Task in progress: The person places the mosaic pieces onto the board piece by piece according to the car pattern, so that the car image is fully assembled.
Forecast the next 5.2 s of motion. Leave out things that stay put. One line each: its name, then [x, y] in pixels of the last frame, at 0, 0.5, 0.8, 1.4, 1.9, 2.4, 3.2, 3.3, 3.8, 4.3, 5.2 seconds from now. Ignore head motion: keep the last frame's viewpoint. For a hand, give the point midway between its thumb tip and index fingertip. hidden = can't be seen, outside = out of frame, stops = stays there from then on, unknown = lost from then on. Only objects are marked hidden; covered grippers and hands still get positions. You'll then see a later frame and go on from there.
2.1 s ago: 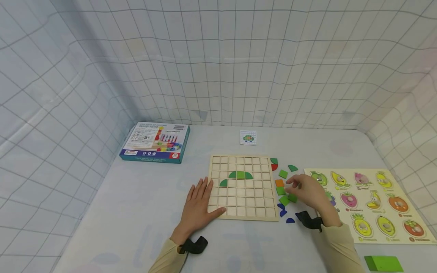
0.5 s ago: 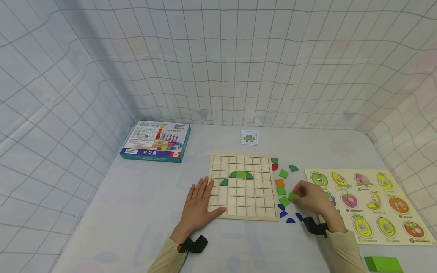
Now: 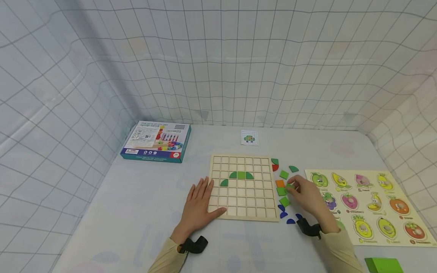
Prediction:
light green square tile: [289, 187] [268, 182] [257, 182] [240, 184] [233, 182] stops
right hand: [280, 186] [259, 183] [249, 185] [233, 184] [226, 183] [226, 183] [228, 182] [228, 182] [229, 184] [244, 181] [272, 178]

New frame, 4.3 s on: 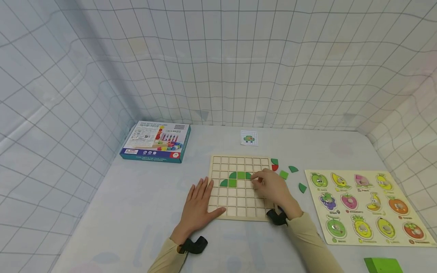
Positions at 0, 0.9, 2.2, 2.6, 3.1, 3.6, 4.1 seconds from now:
right hand: [244, 181] [272, 178] [273, 184] stops

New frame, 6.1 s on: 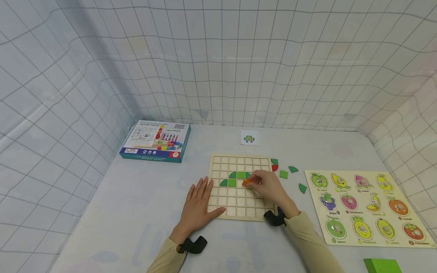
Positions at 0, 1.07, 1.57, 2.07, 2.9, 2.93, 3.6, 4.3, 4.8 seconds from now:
right hand: [240, 184] [236, 182] [235, 183] [239, 183] [266, 170] [266, 170] [267, 169] [270, 171] [271, 171]

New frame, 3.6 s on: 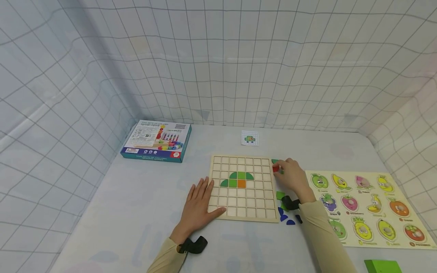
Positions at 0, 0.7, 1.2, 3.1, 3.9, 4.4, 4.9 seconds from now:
red quarter-circle tile: [276, 168] [278, 171] [278, 171] [279, 170] [259, 181] [250, 184] [250, 183]
right hand: [268, 170] [270, 172] [272, 172] [269, 172] [251, 180] [242, 183] [243, 184]

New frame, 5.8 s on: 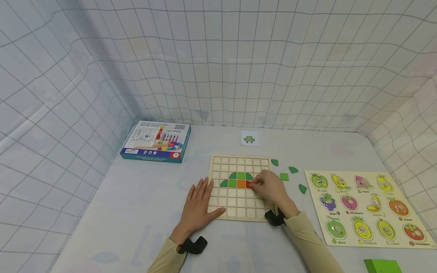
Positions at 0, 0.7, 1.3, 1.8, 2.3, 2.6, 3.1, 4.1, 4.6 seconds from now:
dark green quarter-circle tile: [293, 169] [293, 169] [294, 169] [293, 171] [293, 171] [292, 172] [281, 174] [257, 185] [258, 185]
right hand: [244, 186] [271, 172] [284, 170] [288, 172] [287, 173] [286, 174] [273, 175] [251, 184] [251, 184]

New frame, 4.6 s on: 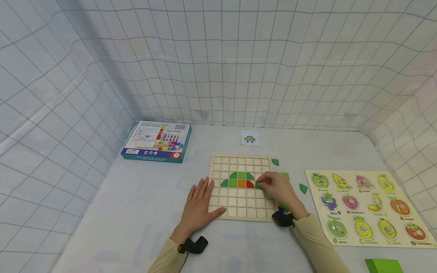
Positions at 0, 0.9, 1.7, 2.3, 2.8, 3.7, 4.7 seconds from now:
dark green quarter-circle tile: [276, 162] [276, 162] [276, 162] [276, 162] [276, 162] [276, 163] [257, 171]
right hand: [251, 184] [252, 183] [252, 184] [254, 183] [269, 166] [271, 164] [250, 173]

